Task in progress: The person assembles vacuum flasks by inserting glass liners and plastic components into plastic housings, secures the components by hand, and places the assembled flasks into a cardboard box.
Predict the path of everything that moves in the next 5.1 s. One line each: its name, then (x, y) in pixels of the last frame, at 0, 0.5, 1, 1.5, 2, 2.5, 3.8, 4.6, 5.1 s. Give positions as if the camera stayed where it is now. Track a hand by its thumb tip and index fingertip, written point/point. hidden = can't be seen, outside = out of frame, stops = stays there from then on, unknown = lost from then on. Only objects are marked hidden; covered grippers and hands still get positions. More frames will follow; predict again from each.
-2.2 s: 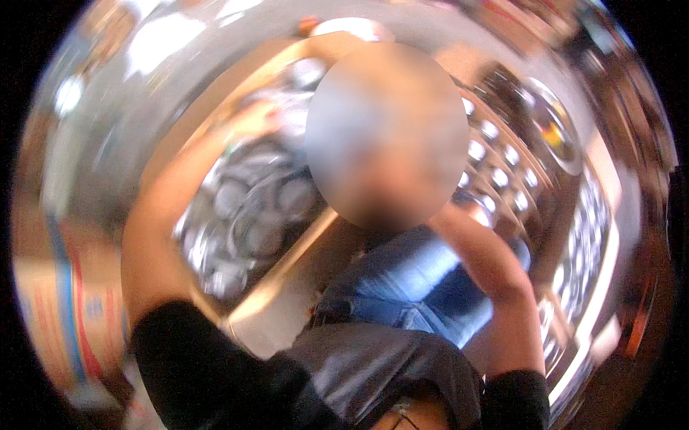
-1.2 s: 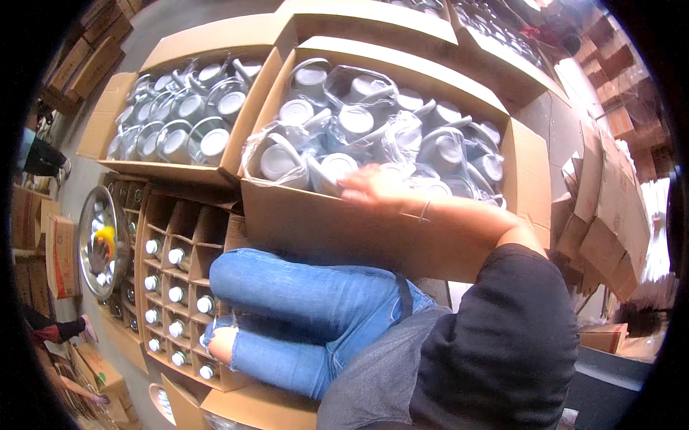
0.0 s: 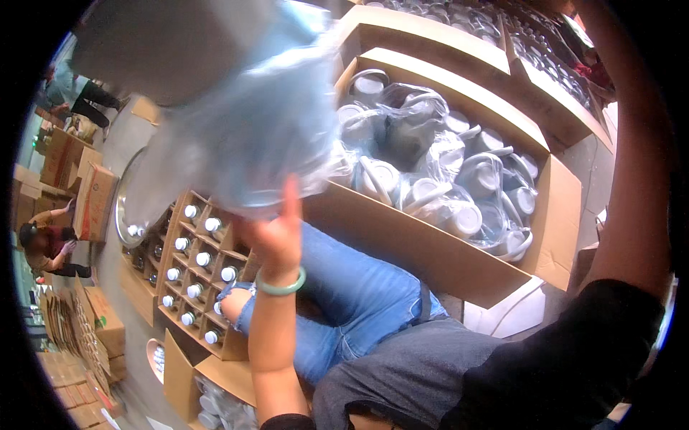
light blue flask housing with grey handle: hidden (160, 239) (246, 306) (239, 304) (237, 302) (238, 305) (254, 296) stops
clear plastic bag: (237, 150) (311, 305) hidden hidden hidden hidden hidden hidden hidden
grey threaded plastic base ring: hidden (223, 395) (145, 263) (138, 306) (134, 299) (124, 302) (207, 309) stops
silvered glass liner with white cap: (192, 212) (192, 212) (192, 212) (192, 212) (192, 212) (192, 212) (208, 211) (113, 268) (134, 241)
left hand: (295, 185)/(249, 171) (297, 340)/(301, 330) (156, 289)/(180, 260) (152, 296)/(172, 284) (157, 335)/(143, 292) (154, 356)/(156, 306) (195, 346)/(195, 340) (133, 345)/(149, 316) (123, 268)/(139, 241)

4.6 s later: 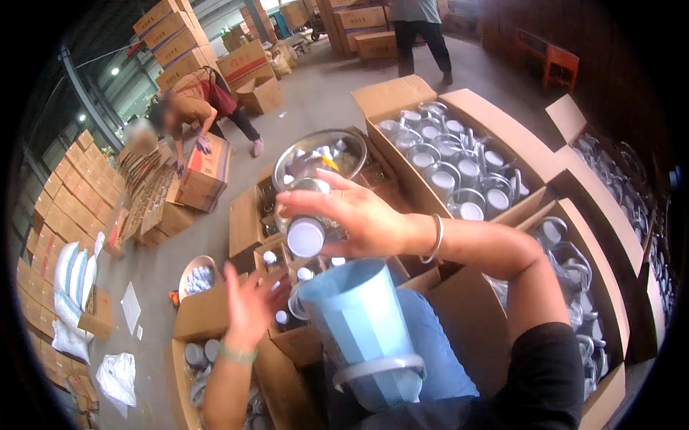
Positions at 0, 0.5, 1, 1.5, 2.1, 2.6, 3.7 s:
light blue flask housing with grey handle: (363, 331) (363, 331) (392, 321) (394, 335) (368, 336) (377, 331) (370, 340)
grey threaded plastic base ring: (300, 302) (300, 302) (300, 302) (308, 301) (301, 240) (356, 270) (339, 281)
silvered glass liner with white cap: (308, 215) (331, 210) (345, 268) (350, 278) (357, 290) hidden hidden
left hand: (226, 270)/(263, 264) (302, 218)/(330, 211) (289, 287)/(311, 268) (295, 303)/(285, 298) (281, 247)/(277, 226) (316, 273)/(337, 266) (310, 250)/(348, 238)
right hand: (323, 245)/(290, 197) (341, 146)/(347, 112) (385, 267)/(347, 243) (391, 293)/(361, 289) (318, 205)/(314, 190) (392, 263)/(363, 255) (363, 273)/(340, 254)

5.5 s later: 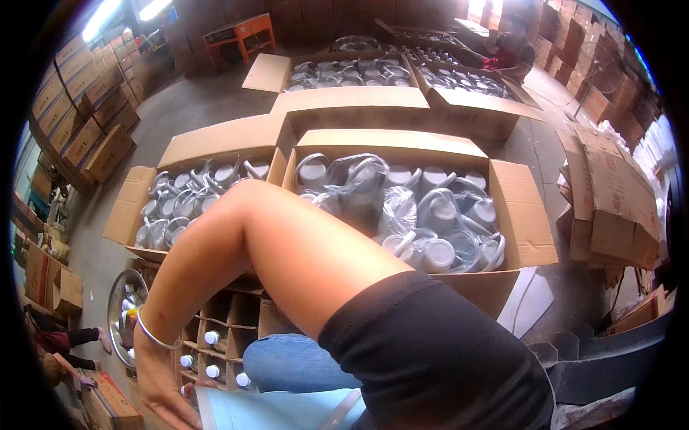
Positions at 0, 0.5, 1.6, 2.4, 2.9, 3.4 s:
light blue flask housing with grey handle: (274, 412) (288, 423) outside (275, 399) stops
clear plastic bag: hidden hidden (224, 368) (137, 355) (165, 401) (146, 392)
grey threaded plastic base ring: (202, 408) (211, 422) outside (210, 387) stops
left hand: (197, 367)/(189, 348) (205, 405)/(188, 381) outside/(190, 418) (140, 384)/(131, 375) (187, 384)/(174, 373) (141, 403)/(141, 395)
right hand: (203, 414)/(204, 418) outside (169, 339)/(167, 339) (156, 280)/(158, 297) (174, 381)/(147, 374) (155, 341)/(134, 342)

